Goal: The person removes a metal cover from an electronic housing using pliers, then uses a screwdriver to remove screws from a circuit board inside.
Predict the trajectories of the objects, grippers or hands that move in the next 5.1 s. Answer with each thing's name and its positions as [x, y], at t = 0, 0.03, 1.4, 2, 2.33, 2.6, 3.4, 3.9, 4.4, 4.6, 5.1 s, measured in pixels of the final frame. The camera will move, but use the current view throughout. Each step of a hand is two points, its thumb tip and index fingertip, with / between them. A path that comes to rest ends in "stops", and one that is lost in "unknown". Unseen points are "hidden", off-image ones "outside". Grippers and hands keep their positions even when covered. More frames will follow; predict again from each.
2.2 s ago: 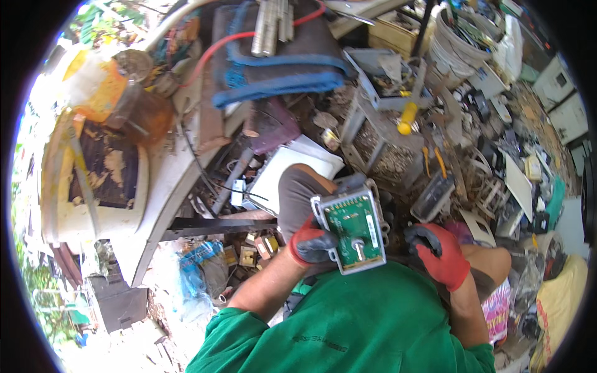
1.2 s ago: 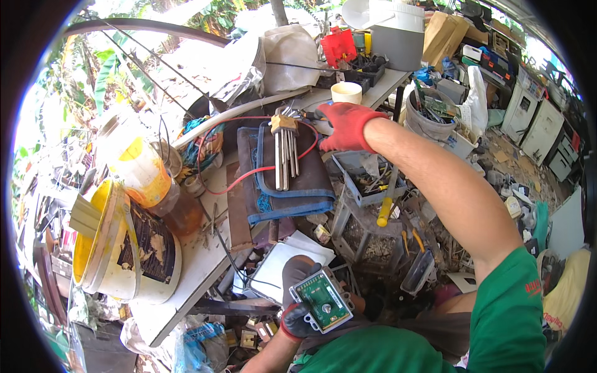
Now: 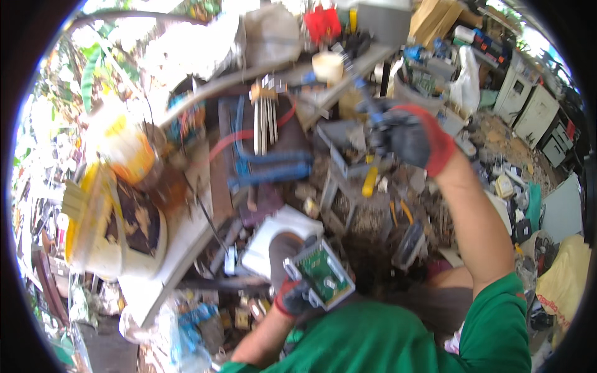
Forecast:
metal housing with green circuit board: [323, 273] [323, 273] [341, 297] [317, 297] stops
blue and black screwdriver: [373, 110] [376, 128] [401, 288] [371, 284] [344, 298] [340, 305] [334, 311] [349, 307] [359, 301] [361, 301] [367, 302]
small metal screwdriver bit: hidden hidden [354, 280] [341, 253] hidden hidden hidden hidden hidden hidden hidden
left hand: [308, 285]/[318, 244] [309, 284]/[317, 242] [331, 300]/[333, 266] [301, 299]/[280, 275] [313, 281]/[314, 265] [307, 296]/[314, 281] [224, 274]/[216, 264] [182, 215]/[173, 209] [192, 209]/[181, 201] [190, 208]/[177, 200] [187, 206]/[178, 194]
right hand: [386, 117]/[368, 119] [397, 127]/[374, 127] [429, 289]/[417, 279] [393, 291]/[377, 283] [374, 301]/[358, 290] [375, 299]/[356, 291] [359, 314]/[345, 298] [364, 315]/[353, 299] [372, 313]/[359, 298] [374, 313]/[362, 297] [380, 313]/[367, 295]

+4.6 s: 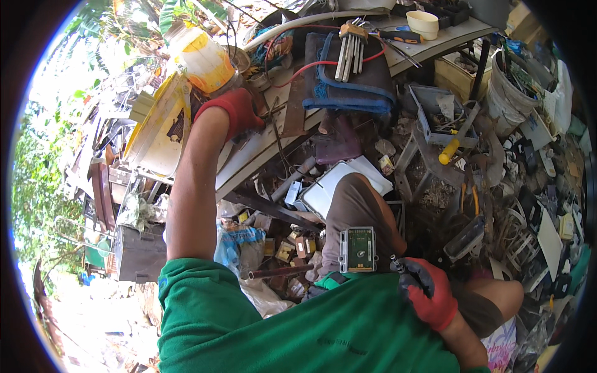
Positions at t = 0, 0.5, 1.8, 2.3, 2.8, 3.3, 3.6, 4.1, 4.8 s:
blue and black screwdriver: [400, 267] [404, 269] [405, 259] [414, 250] [400, 251] [396, 261] stops
small metal screwdriver bit: hidden hidden [384, 262] [379, 240] [373, 220] [379, 239] [377, 241] [375, 243] [372, 245]
left hand: [259, 126]/[248, 118] [256, 124]/[250, 112] [368, 274]/[372, 258] [385, 272]/[386, 245] [362, 218]/[371, 213] [361, 231]/[368, 231] [366, 236]/[370, 237] [370, 242]/[375, 228] [360, 254]/[357, 232]
right hand: [407, 288]/[403, 265] [412, 290]/[408, 265] [397, 274]/[397, 250] [404, 264]/[403, 254] [403, 262]/[394, 239] [400, 274]/[391, 249] [398, 275]/[395, 248] [399, 267]/[395, 246] [402, 278]/[404, 254]

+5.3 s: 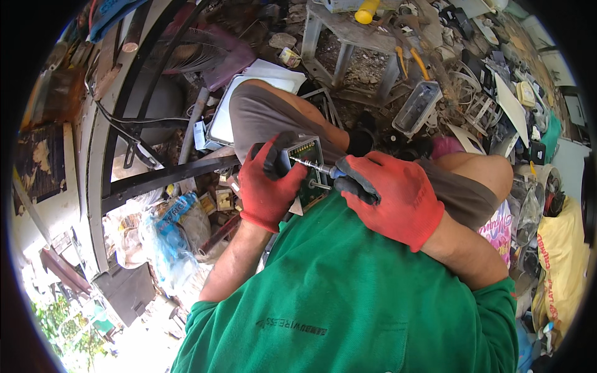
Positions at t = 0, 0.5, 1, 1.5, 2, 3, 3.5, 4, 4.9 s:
metal housing with green circuit board: [307, 172] [318, 171] [333, 167] [339, 164] [328, 157] [323, 154] [322, 154] [324, 160] [286, 162]
blue and black screwdriver: [340, 174] [345, 178] [345, 170] [354, 168] [359, 159] [351, 155] [345, 153] [330, 143] hidden
small metal screwdriver bit: [296, 159] [306, 161] [320, 159] hidden hidden hidden hidden hidden hidden
left hand: [303, 164]/[286, 138] [302, 167]/[289, 138] [314, 168]/[298, 137] [326, 168]/[313, 137] [314, 161]/[304, 133] [316, 159]/[304, 132] [310, 159]/[298, 132] [307, 157]/[292, 132] [273, 154]/[259, 128]
right hand: [351, 194]/[356, 174] [354, 192]/[355, 168] [363, 182]/[373, 178] [370, 180]/[365, 171] [374, 165]/[356, 154] [370, 163]/[376, 153] [366, 169]/[368, 146] [363, 160]/[358, 139] [275, 132]/[257, 117]

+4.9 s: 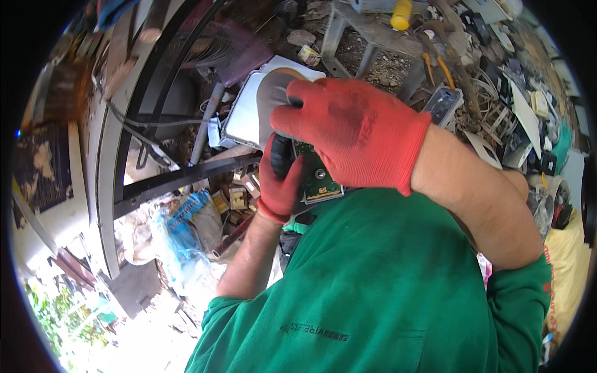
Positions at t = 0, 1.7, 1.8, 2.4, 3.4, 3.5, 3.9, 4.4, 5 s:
blue and black screwdriver: hidden hidden hidden [314, 126] [339, 122] [339, 124] [337, 127] [340, 120] [330, 120]
left hand: [298, 159]/[284, 131] [297, 145]/[297, 125] [295, 145]/[295, 127] [288, 147]/[308, 126] [319, 131]/[340, 119] [319, 132]/[340, 120] [321, 133]/[337, 123] [325, 137]/[332, 125] [338, 137]/[338, 110]
right hand: [310, 141]/[293, 124] [296, 140]/[280, 119] [300, 139]/[283, 118] [335, 128]/[305, 96] [356, 125]/[341, 93] [354, 127]/[340, 97] [352, 134]/[334, 111] [349, 128]/[337, 107] [346, 122]/[313, 103]

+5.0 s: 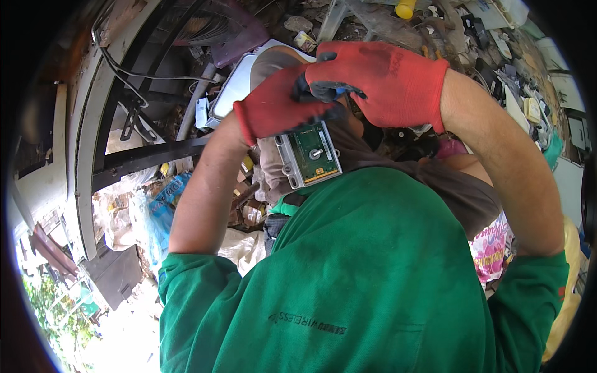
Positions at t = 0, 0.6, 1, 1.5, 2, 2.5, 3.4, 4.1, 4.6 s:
metal housing with green circuit board: [309, 151] [307, 153] [305, 154] [306, 154] [305, 153] [310, 162] [307, 153] [295, 143] [297, 137]
blue and black screwdriver: [328, 93] [326, 97] [326, 93] [325, 99] [329, 94] [356, 157] [338, 175] [340, 177] [344, 187]
left hand: [334, 114]/[334, 88] [332, 117]/[337, 99] [320, 116]/[327, 93] [325, 117]/[325, 96] [312, 118]/[325, 97] [302, 157]/[335, 135] [313, 169]/[338, 152] [329, 191]/[347, 176] [339, 196]/[349, 166]
right hand: [345, 97]/[313, 76] [342, 100]/[324, 73] [336, 102]/[325, 75] [330, 101]/[317, 76] [345, 98]/[317, 63] [382, 172]/[357, 129] [361, 187]/[350, 163] [361, 198]/[351, 189] [367, 207]/[359, 191]

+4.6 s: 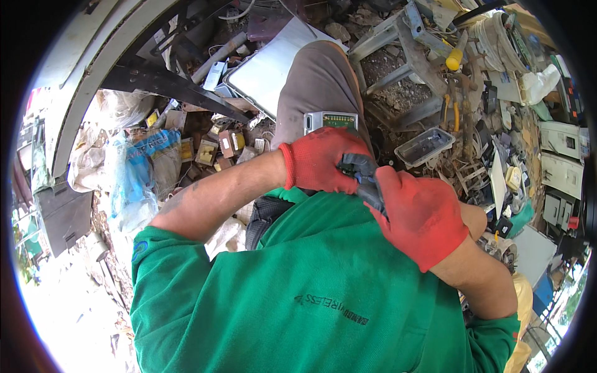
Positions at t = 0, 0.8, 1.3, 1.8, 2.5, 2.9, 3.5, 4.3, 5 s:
metal housing with green circuit board: [331, 126] [324, 117] [334, 121] [337, 134] [340, 150] [340, 117] [344, 148] [329, 144] [316, 143]
blue and black screwdriver: [367, 184] [363, 172] [357, 169] [360, 166] [358, 172] [403, 175] [429, 174] [426, 170] [424, 171]
small metal screwdriver bit: hidden hidden hidden hidden hidden [347, 175] [385, 151] [423, 126] [419, 128]
left hand: [352, 192]/[369, 168] [355, 187]/[373, 161] [349, 190]/[361, 168] [355, 185]/[369, 162] [345, 178]/[367, 152] [326, 169]/[344, 158] [331, 129]/[345, 118] [302, 123]/[313, 115] [290, 123]/[289, 109]
right hand: [382, 208]/[380, 191] [372, 190]/[374, 166] [374, 190]/[375, 171] [381, 187]/[380, 165] [389, 187]/[377, 171] [431, 191]/[426, 173] [443, 195]/[441, 181] [431, 192]/[436, 184] [430, 195]/[433, 185]

